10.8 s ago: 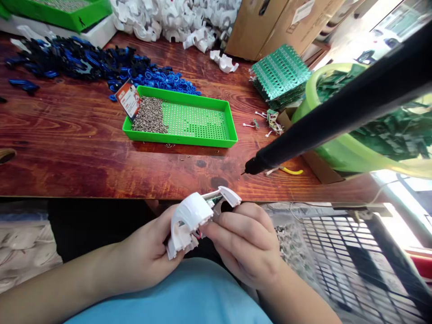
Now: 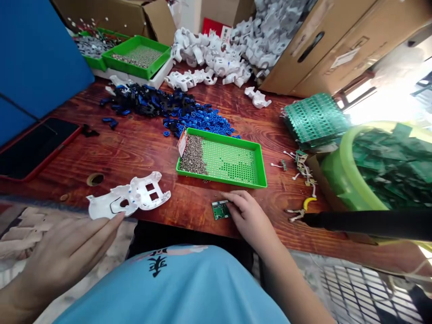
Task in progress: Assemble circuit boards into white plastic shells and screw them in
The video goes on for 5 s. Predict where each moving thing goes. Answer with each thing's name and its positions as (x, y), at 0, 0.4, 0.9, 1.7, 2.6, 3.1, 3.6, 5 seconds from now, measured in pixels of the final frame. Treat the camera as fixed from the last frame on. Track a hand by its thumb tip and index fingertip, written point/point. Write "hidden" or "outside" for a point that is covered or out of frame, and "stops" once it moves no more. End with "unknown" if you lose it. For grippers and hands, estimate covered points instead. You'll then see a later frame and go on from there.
white plastic shell: (131, 197) (145, 198) (158, 196) (196, 206) (195, 212) (190, 208) (153, 194) (155, 194)
green circuit board: (221, 210) (217, 214) (223, 207) (201, 192) (200, 199) (195, 197) (161, 170) (151, 172)
left hand: (106, 245)/(119, 218) (134, 203)/(139, 182) (167, 203)/(158, 181) (206, 207)/(200, 184) (196, 199)/(197, 187) (194, 202)/(195, 187) (164, 184)/(161, 171) (146, 210)/(155, 176)
right hand: (230, 203)/(221, 196) (212, 214)/(212, 211) (224, 220)/(226, 219) (212, 208)/(208, 202) (208, 210)/(210, 192) (200, 203)/(208, 200) (233, 150)/(231, 149) (228, 128)/(230, 131)

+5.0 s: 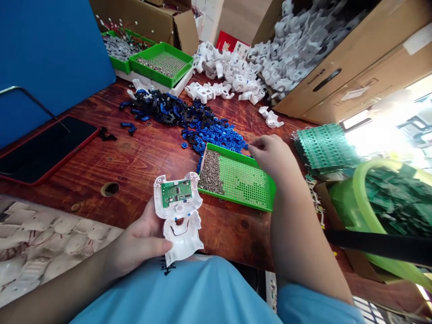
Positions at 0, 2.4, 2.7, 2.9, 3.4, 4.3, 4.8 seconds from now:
white plastic shell: (180, 217) (172, 202) stops
blue plastic button: (246, 146) (167, 211) stops
small green circuit board with wire: hidden hidden (287, 283) (223, 250) (215, 237) (224, 223) (226, 224)
left hand: (177, 240)/(176, 194) (161, 192)/(148, 168) (229, 276)/(262, 247) (217, 254)/(230, 243) (208, 241)/(213, 239) (136, 125)/(127, 121) (158, 139)/(152, 121)

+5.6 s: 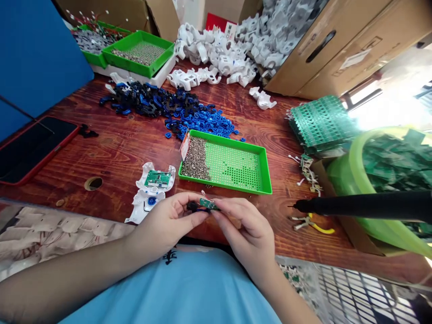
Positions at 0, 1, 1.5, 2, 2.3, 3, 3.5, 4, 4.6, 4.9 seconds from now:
white plastic shell: (153, 191) (153, 191) (153, 191) (153, 191) (153, 191) (153, 191) (153, 191) (149, 193) (131, 196) (138, 196)
green circuit board: (158, 178) (158, 178) (158, 178) (158, 178) (158, 178) (158, 178) (158, 178) (157, 177) (142, 176) (148, 175)
small green circuit board with wire: (207, 204) (207, 210) (204, 211) (200, 208) (200, 207) (200, 205) (161, 184) (156, 182) (134, 207) (136, 208)
black plastic bracket: (194, 207) (200, 214) (199, 214) (198, 216) (198, 215) (200, 213) (160, 194) (154, 187) (134, 218) (138, 219)
left hand: (212, 213)/(213, 204) (204, 219)/(208, 223) (205, 219)/(209, 225) (205, 212)/(212, 215) (204, 210)/(209, 208) (205, 210)/(213, 206) (132, 182)/(141, 186) (146, 194)/(145, 198) (123, 194)/(131, 191) (127, 199)/(137, 192)
right hand: (218, 213)/(212, 203) (217, 218)/(211, 205) (214, 217)/(207, 208) (210, 217)/(206, 214) (208, 223)/(204, 206) (201, 226)/(203, 203) (166, 200)/(162, 180) (162, 195)/(159, 175) (144, 225)/(136, 203) (151, 226)/(139, 205)

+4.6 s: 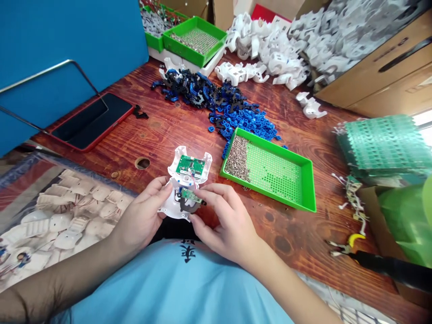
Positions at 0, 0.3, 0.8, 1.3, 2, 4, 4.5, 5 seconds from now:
white plastic shell: (185, 184) (192, 185) (194, 185) (195, 185) (196, 185) hidden hidden (292, 285)
green circuit board: (190, 166) (197, 166) (197, 166) (198, 168) (198, 167) hidden hidden (282, 247)
left hand: (178, 181)/(180, 178) (182, 186)/(186, 181) (183, 182)/(192, 179) (195, 200)/(192, 182) (196, 197)/(192, 183) unknown
right hand: (195, 215)/(194, 192) (203, 217)/(197, 195) (204, 217)/(198, 195) (201, 212)/(194, 194) (216, 207)/(217, 191) unknown

